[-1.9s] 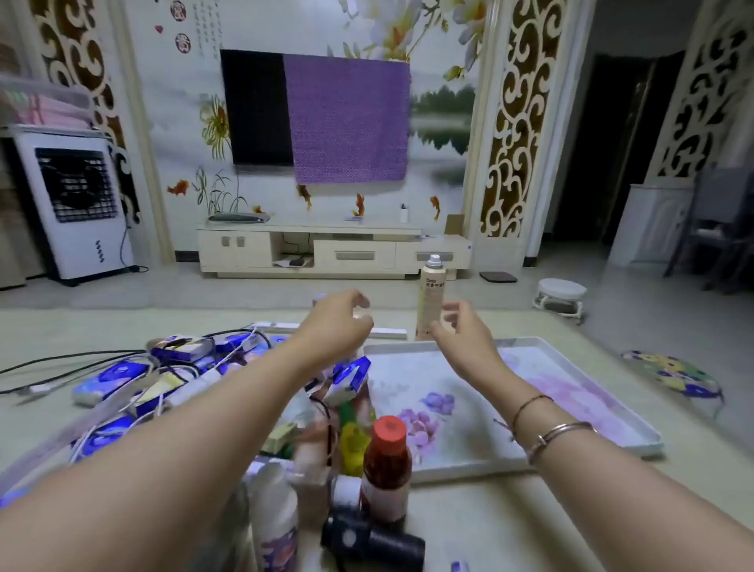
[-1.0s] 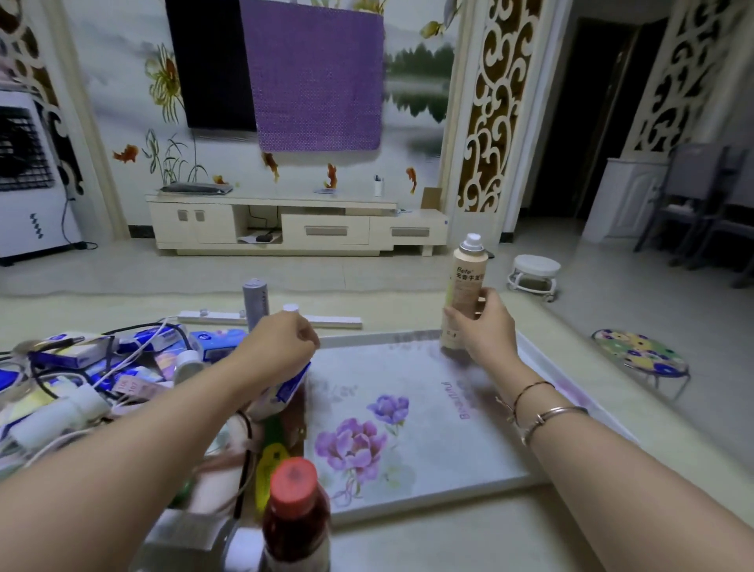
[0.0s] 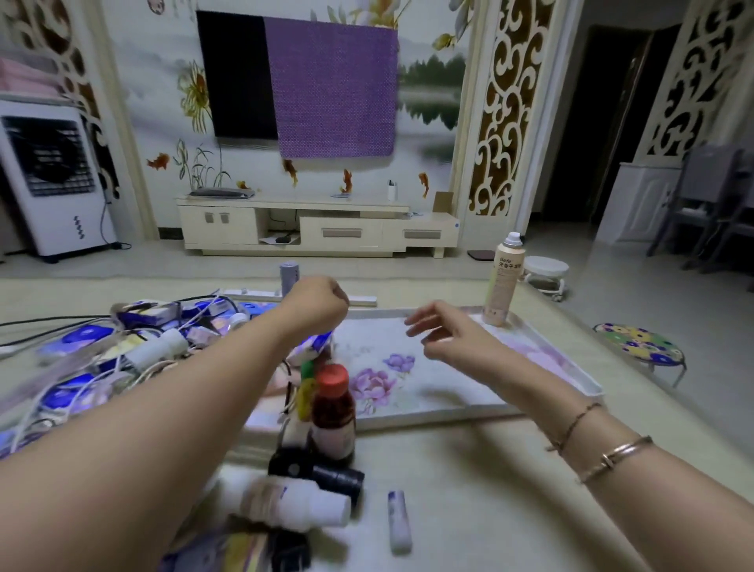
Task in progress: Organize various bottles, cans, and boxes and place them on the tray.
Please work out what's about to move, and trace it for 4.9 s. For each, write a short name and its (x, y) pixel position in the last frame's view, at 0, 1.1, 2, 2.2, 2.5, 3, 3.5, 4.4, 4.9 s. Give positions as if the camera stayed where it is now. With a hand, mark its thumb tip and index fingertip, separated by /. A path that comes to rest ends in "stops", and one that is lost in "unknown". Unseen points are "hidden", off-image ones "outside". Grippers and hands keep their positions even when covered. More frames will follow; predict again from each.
brown bottle with red cap: (333, 419) (468, 341) (466, 307) (475, 303) (493, 303) stops
rounded translucent grey container: (175, 444) (175, 444) (175, 444) (175, 444) (175, 444) (175, 444) (175, 444) (435, 309) (439, 298)
left hand: (331, 302)/(346, 308) (330, 373)/(327, 366) (330, 359)/(327, 352) (331, 359)/(327, 351) (331, 361)/(326, 352) (320, 341)/(326, 333) (107, 328)/(131, 328) (331, 346)/(321, 338) (334, 350)/(326, 340)
right hand: (424, 347)/(408, 324) (460, 339)/(469, 320) (480, 326)/(463, 301) (472, 341)/(464, 333) (477, 340)/(480, 338) (400, 315)/(385, 317) (187, 446)/(184, 371) (421, 309)/(453, 275) (432, 341)/(425, 332)

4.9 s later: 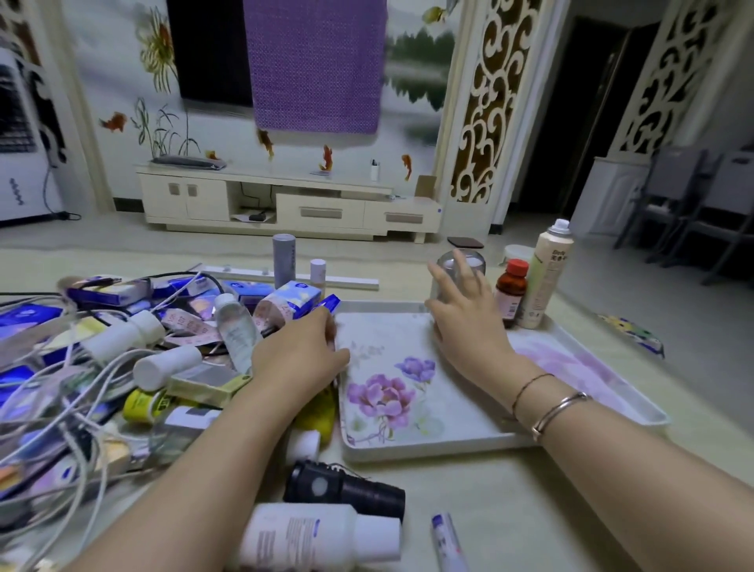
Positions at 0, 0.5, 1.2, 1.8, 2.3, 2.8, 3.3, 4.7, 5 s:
rounded translucent grey container: (457, 283) (475, 285) stops
clear round bottle with white cap: (237, 333) (237, 333) (263, 310) (289, 287) (422, 287) (430, 288) (438, 277) (438, 270) (438, 270)
clear flat bottle with white cap: (224, 434) (224, 434) (224, 434) (224, 434) (224, 434) (224, 434) (224, 434) (399, 286) (402, 284)
left hand: (343, 340)/(333, 329) (339, 339)/(334, 332) (242, 303)/(225, 295) (305, 315)/(285, 287) (291, 323)/(299, 313) (268, 322)/(292, 313) (264, 324)/(293, 318) (317, 333)/(320, 328) (310, 345)/(318, 339)
right hand: (447, 330)/(439, 320) (472, 316)/(449, 296) (276, 262)/(286, 225) (279, 262)/(281, 279) (411, 265)/(425, 262) (437, 297)/(429, 273) (444, 314)/(432, 314) (396, 270)/(406, 257) (416, 290)/(399, 240)

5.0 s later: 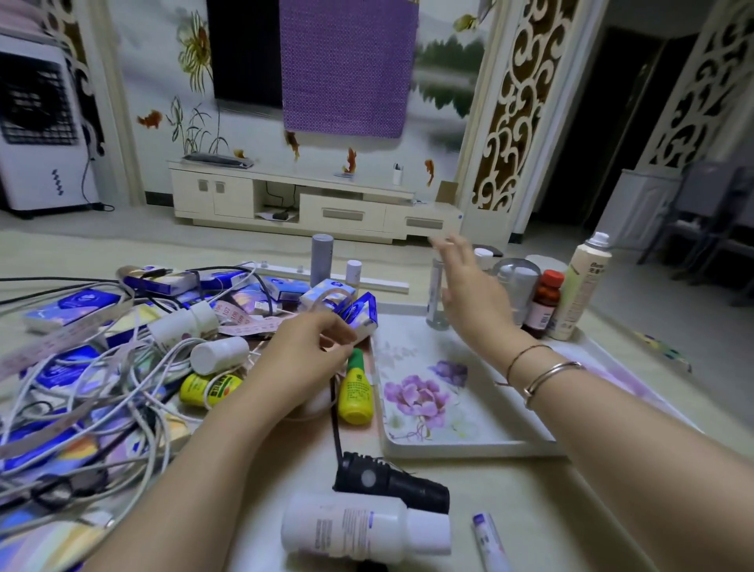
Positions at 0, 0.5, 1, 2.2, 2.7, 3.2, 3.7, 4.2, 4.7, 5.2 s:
clear flat bottle with white cap: (439, 289) (449, 283) (451, 269) stops
white bottle with colourful label: (364, 528) (364, 528) (379, 510) (420, 297) stops
black flashlight: (391, 484) (391, 484) (391, 484) (391, 484) (394, 464) (363, 331) (404, 282) (394, 296) stops
grey cylindrical bottle: (320, 261) (320, 261) (320, 261) (320, 261) (320, 261) (320, 261) (320, 261) (320, 261) (320, 261) (348, 231)
left hand: (350, 343)/(358, 338) (401, 381)/(389, 385) outside/(362, 499) (382, 369)/(377, 367) (388, 474)/(405, 439) (364, 326)/(348, 282) (340, 323)/(356, 310) (301, 318)/(327, 305) (267, 315)/(288, 293) (285, 319)/(305, 299)
right hand: (451, 296)/(437, 246) (434, 322)/(432, 317) (420, 356)/(405, 372) (426, 289)/(423, 249) (414, 298)/(409, 283) (372, 342)/(365, 317) (395, 278)/(414, 273) (398, 284)/(409, 272) (319, 247)/(321, 218) (357, 208)/(363, 191)

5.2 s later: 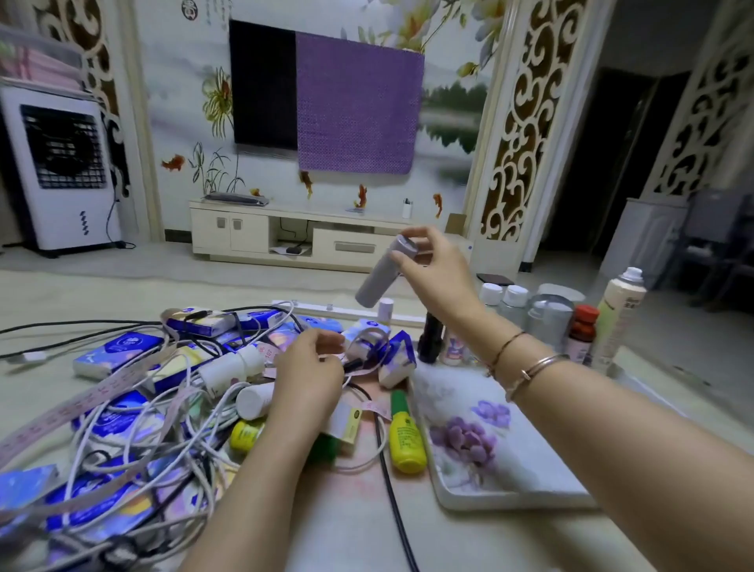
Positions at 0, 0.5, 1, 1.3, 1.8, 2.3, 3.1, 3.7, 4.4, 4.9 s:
grey cylindrical bottle: (385, 272) (446, 335) (518, 355) (485, 351) (471, 345) (471, 353) (470, 372) stops
slim vial with white cap: (385, 313) (385, 313) (385, 313) (385, 313) (385, 313) (385, 313) (400, 302) (410, 336) stops
yellow bottle with green cap: (405, 436) (405, 436) (405, 436) (405, 436) (405, 436) (405, 436) (405, 436) (405, 436) (398, 438) (416, 379)
left hand: (324, 360)/(344, 340) (401, 334)/(397, 317) (410, 370)/(417, 361) (411, 390)/(426, 376) (395, 385)/(394, 362) (374, 380)/(375, 364) (358, 381)/(375, 364) (353, 381)/(377, 363) (331, 401)/(361, 375) (324, 392)/(357, 363)
right hand: (394, 250)/(399, 233) (470, 337)/(465, 314) (494, 375)/(500, 355) (468, 369)/(479, 354) (454, 361)/(481, 341) (427, 330)/(432, 332) (411, 275)/(416, 275) (409, 312)/(414, 297) (377, 396)/(400, 386) (423, 324)/(438, 323)

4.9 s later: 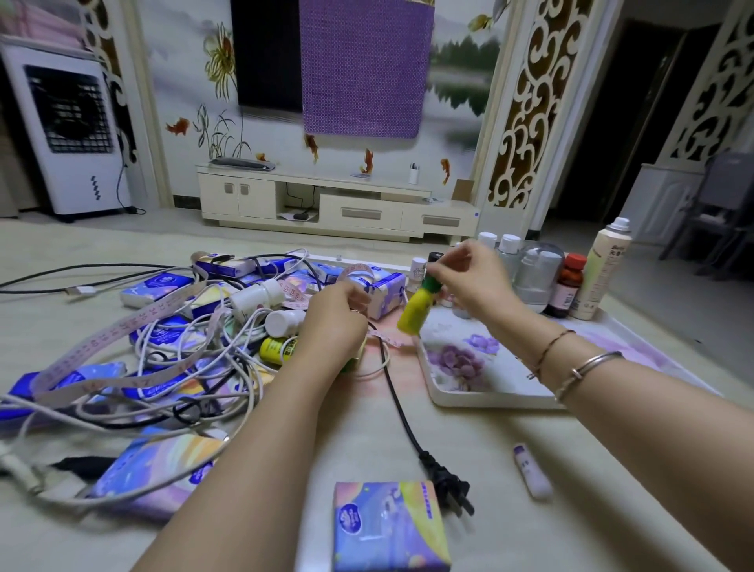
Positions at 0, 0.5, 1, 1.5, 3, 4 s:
yellow bottle with green cap: (418, 305) (419, 284) stops
small white pill bottle: (285, 323) (313, 315) (342, 307) (371, 299) (438, 298) (439, 297)
yellow bottle with green cap: (282, 350) (282, 350) (282, 350) (282, 350) (282, 350) (348, 316)
left hand: (339, 319)/(367, 297) (309, 314)/(305, 297) (300, 316)/(303, 293) (383, 296)/(366, 262) (332, 343)/(324, 331) (360, 294)/(345, 298)
right hand: (426, 262)/(439, 263) (414, 255)/(431, 250) (438, 288)/(433, 277) (383, 286)/(381, 292) (447, 306)/(460, 289) (370, 317)/(363, 309)

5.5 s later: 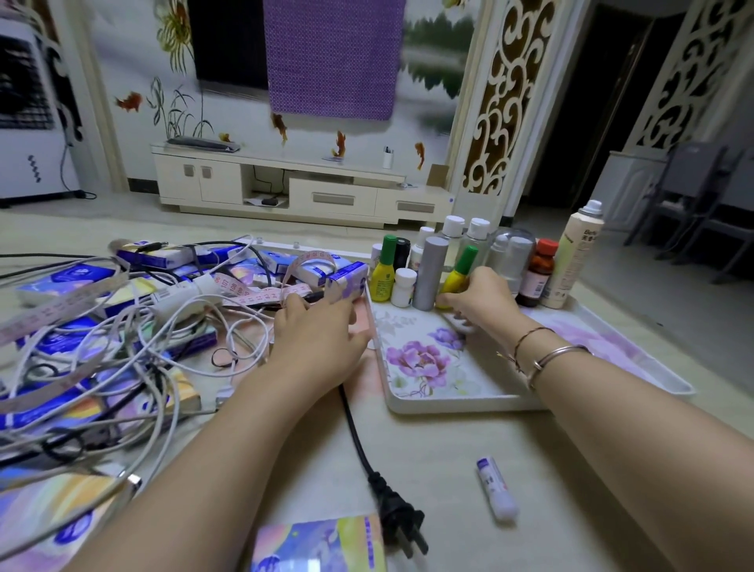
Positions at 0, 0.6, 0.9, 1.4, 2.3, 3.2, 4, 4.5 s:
small pale yellow box: (296, 344) (296, 344) (296, 344) (291, 343) (476, 307) (479, 295) (496, 309) (496, 309)
small white tube with purple end: (496, 489) (496, 489) (496, 489) (496, 489) (496, 489) (496, 489) (496, 489) (484, 374)
left hand: (368, 321)/(351, 314) (356, 321)/(348, 311) (283, 293)/(306, 276) (175, 288)/(212, 277) (377, 318)/(371, 315) (378, 323)/(371, 323) (368, 328)/(366, 322) (368, 321)/(369, 314)
right hand: (436, 298)/(453, 300) (445, 307)/(477, 277) (440, 318)/(444, 306) (296, 336)/(295, 324) (474, 295)/(471, 307) (491, 301)/(510, 285) (453, 394)/(472, 390) (472, 364)/(470, 357)

